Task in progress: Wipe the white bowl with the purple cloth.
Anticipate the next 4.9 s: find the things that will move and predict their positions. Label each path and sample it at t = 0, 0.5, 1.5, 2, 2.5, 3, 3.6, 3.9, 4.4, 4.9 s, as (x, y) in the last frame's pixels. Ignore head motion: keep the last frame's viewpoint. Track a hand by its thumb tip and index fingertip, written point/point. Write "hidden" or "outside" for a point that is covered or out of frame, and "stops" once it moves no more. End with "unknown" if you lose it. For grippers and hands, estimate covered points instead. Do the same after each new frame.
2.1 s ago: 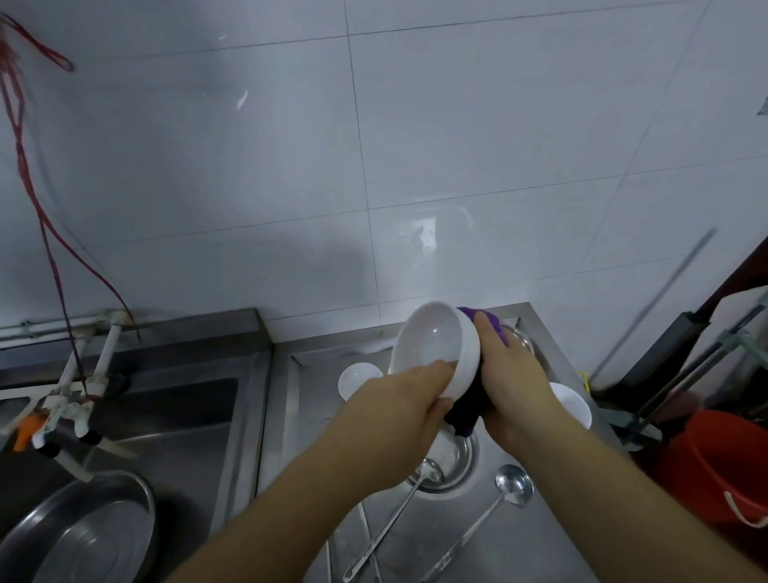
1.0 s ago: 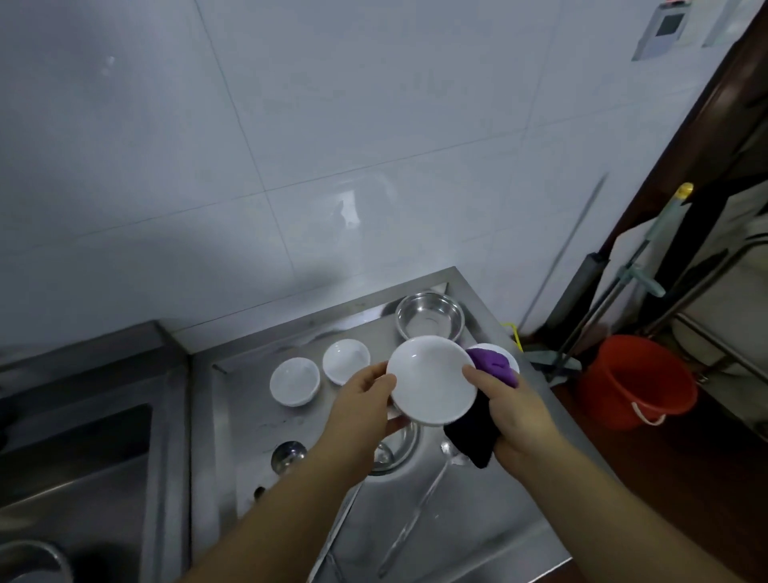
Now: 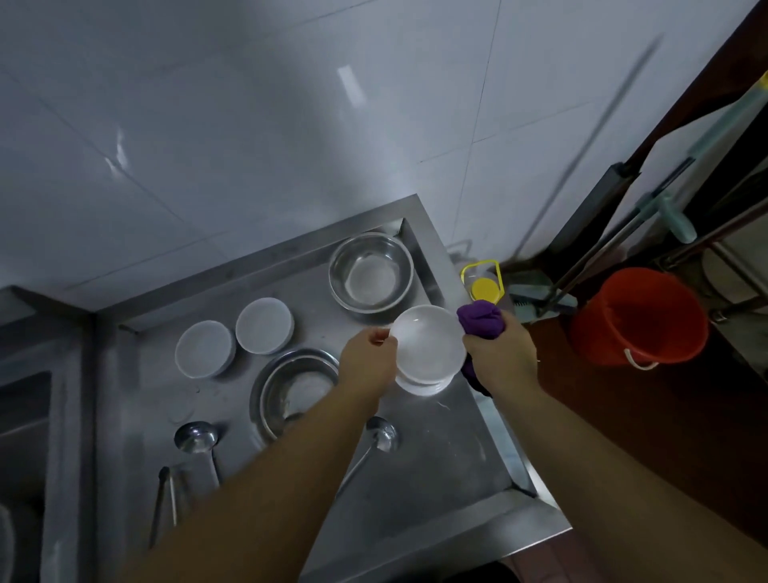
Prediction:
purple cloth: (480, 327) (476, 331) (273, 378) (281, 404) (210, 416) (99, 491) outside outside outside outside
white bowl: (204, 349) (204, 349) (204, 349) (197, 355) (191, 390) (124, 463) outside outside outside outside
left hand: (387, 338)/(394, 331) (387, 341)/(390, 332) (185, 379)/(196, 388) (184, 374)/(192, 380) (175, 412)/(180, 408) (121, 518)/(152, 461) outside/(23, 511) outside outside outside
right hand: (465, 341)/(468, 317) (461, 340)/(468, 321) (268, 381)/(262, 368) (274, 406)/(272, 394) (213, 406)/(211, 382) (118, 503)/(59, 482) outside outside outside outside

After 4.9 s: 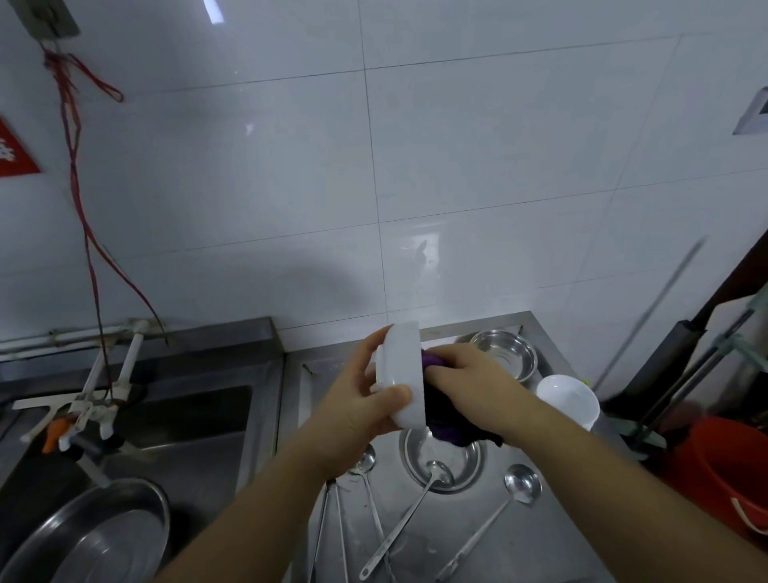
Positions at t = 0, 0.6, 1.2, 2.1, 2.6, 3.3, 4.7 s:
purple cloth: (444, 403) (469, 398) (461, 400) (396, 372) (431, 421) (430, 446) (424, 460)
white bowl: (402, 374) (424, 376) (413, 363) (405, 422) (429, 365) (411, 387) (377, 430)
left hand: (418, 394)/(400, 331) (436, 422)/(417, 326) (369, 358)/(395, 350) (410, 401)/(415, 383) (429, 414)/(427, 412) (427, 414)/(433, 377) (385, 466)/(393, 442)
right hand: (421, 369)/(406, 381) (448, 336)/(421, 347) (446, 342)/(428, 346) (392, 390)/(383, 364) (434, 355)/(406, 374) (431, 371)/(403, 395) (405, 410)/(405, 404)

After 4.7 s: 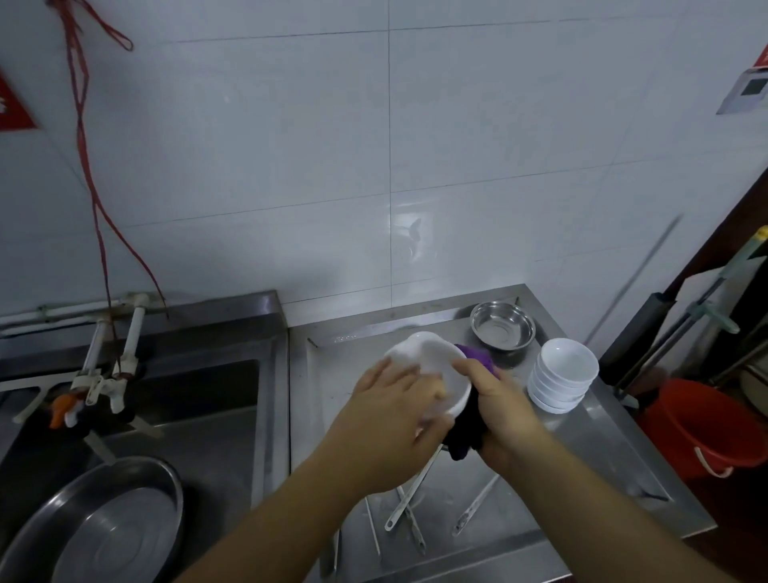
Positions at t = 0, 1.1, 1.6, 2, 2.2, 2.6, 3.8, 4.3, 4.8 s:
purple cloth: (469, 406) outside outside (668, 333) (634, 326) (607, 326) (660, 351) (686, 419) (565, 498)
white bowl: (428, 379) outside (727, 402) (628, 349) (598, 344) (581, 349) (576, 353) stops
left hand: (443, 409)/(443, 389) (753, 457)/(745, 456) (691, 395)/(688, 398) (603, 347)/(599, 352) (571, 344)/(572, 347) (555, 353)/(557, 350) (588, 389)/(570, 382) (652, 495)/(619, 477) (509, 581)/(482, 557)
right hand: (449, 361)/(446, 358) outside (764, 400)/outside (656, 344)/(659, 326) (626, 336)/(628, 320) (601, 337)/(603, 324) (657, 364)/(660, 352) (686, 435)/(685, 420) (568, 518)/(566, 512)

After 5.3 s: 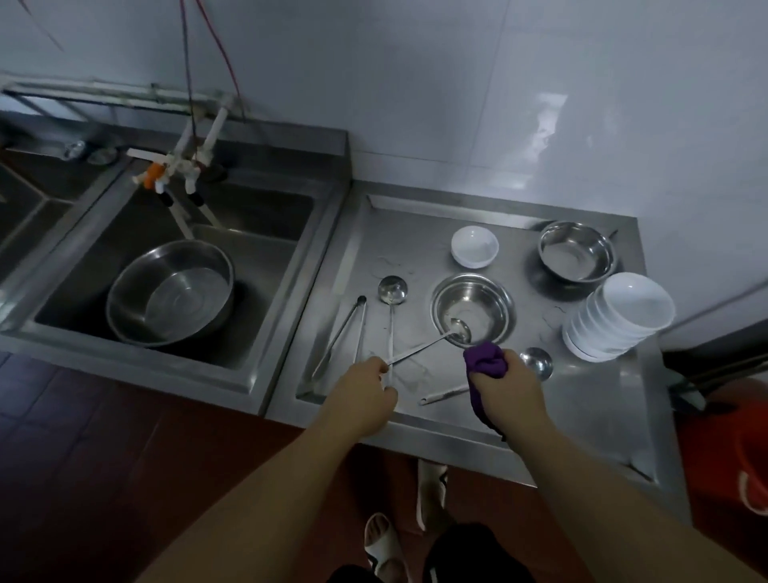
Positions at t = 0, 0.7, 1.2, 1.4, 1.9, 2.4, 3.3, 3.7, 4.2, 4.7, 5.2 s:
purple cloth: (484, 367) (520, 290) (504, 287) (500, 287) (504, 255) (466, 214) (548, 186) (596, 223) (541, 150) (556, 145) (557, 233)
white bowl: (474, 246) (474, 246) (474, 246) (475, 246) (462, 270) (453, 251) (510, 177) (538, 200) (504, 147) (504, 172) (514, 193)
left hand: (390, 383)/(386, 366) (447, 271)/(441, 271) (462, 253)/(455, 256) (463, 251)/(455, 258) (447, 267)/(441, 270) (452, 240)/(455, 247) (538, 172)/(520, 143) (584, 202)/(561, 169) (518, 141)/(510, 109) (519, 180)/(516, 136) (531, 218)/(533, 133)
right hand: (477, 375)/(478, 364) (516, 286)/(516, 288) (498, 289)/(501, 281) (494, 290)/(499, 280) (499, 259)/(501, 243) (468, 236)/(467, 206) (540, 171)/(513, 169) (581, 172)/(550, 187) (532, 153)/(510, 129) (548, 132)/(538, 110) (560, 184)/(533, 186)

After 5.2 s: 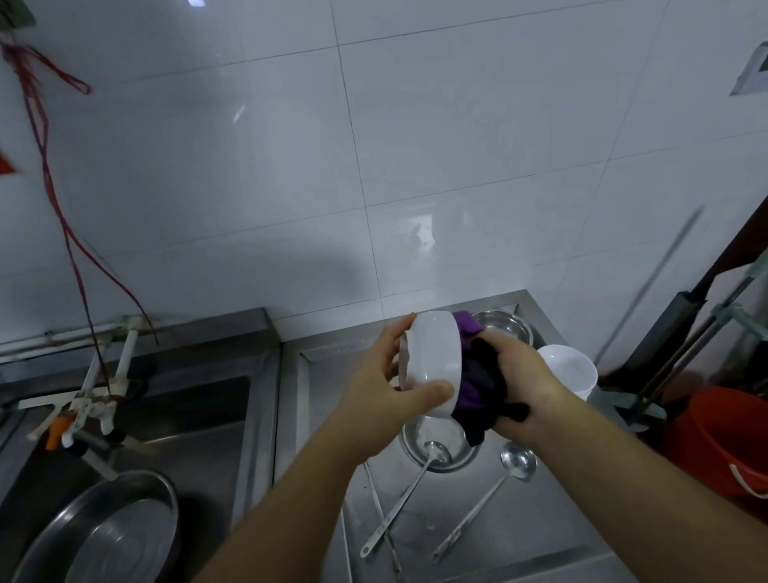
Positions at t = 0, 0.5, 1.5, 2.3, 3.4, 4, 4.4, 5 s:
purple cloth: (479, 379) (501, 391) (481, 317) (492, 358) (486, 403) (486, 413) (480, 405) (484, 301)
white bowl: (431, 363) (450, 372) (460, 372) (466, 346) (475, 352) (475, 350) (459, 343) (460, 337)
left hand: (454, 390)/(423, 314) (435, 350)/(422, 337) (452, 371)/(452, 362) (467, 374)/(459, 361) (482, 333)/(493, 332) (489, 365)/(487, 348) (469, 380)/(469, 392) (460, 352)/(486, 337)
right hand: (461, 338)/(442, 345) (478, 341)/(460, 335) (479, 316)/(466, 308) (486, 306)/(452, 328) (485, 321)/(462, 336) (479, 337)/(465, 347) (480, 337)/(461, 350) (486, 311)/(470, 288)

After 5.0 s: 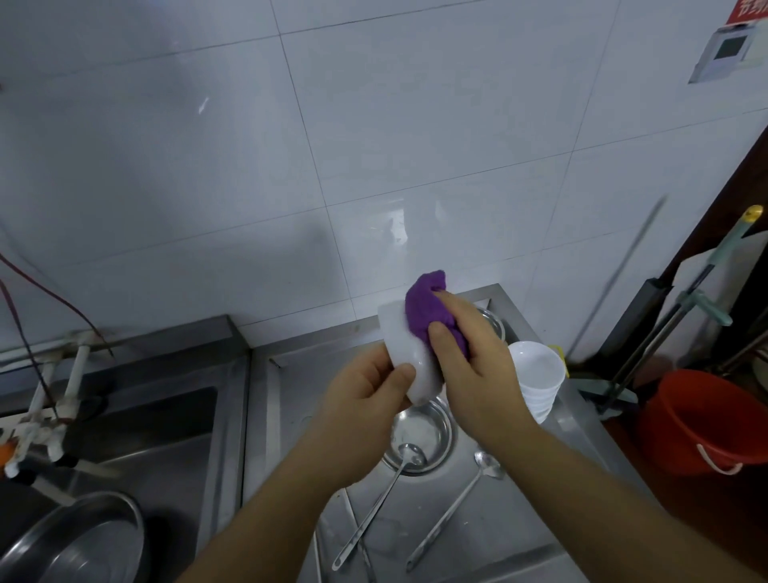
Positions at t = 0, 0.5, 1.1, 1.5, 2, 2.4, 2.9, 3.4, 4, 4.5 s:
purple cloth: (432, 311) (450, 410) (439, 413) (521, 476) outside outside (666, 367) (589, 332) (573, 335) (610, 365)
white bowl: (409, 350) (419, 366) (387, 402) (452, 438) (684, 502) (755, 506) (608, 377) (552, 345) (540, 351) (541, 353)
left hand: (409, 366)/(434, 350) (418, 405)/(430, 393) (336, 397)/(351, 397) (404, 423)/(418, 420) (620, 477)/(621, 473) (698, 497)/(687, 485) (565, 380)/(563, 378) (518, 348)/(529, 344) (507, 359)/(524, 354) (517, 389)/(516, 388)
right hand: (434, 322)/(417, 297) (436, 338)/(426, 349) (422, 374)/(421, 363) (501, 444)/(505, 434) (739, 509)/(763, 506) outside (647, 374)/(648, 354) (582, 341)/(584, 324) (569, 345)/(568, 330) (609, 377)/(608, 359)

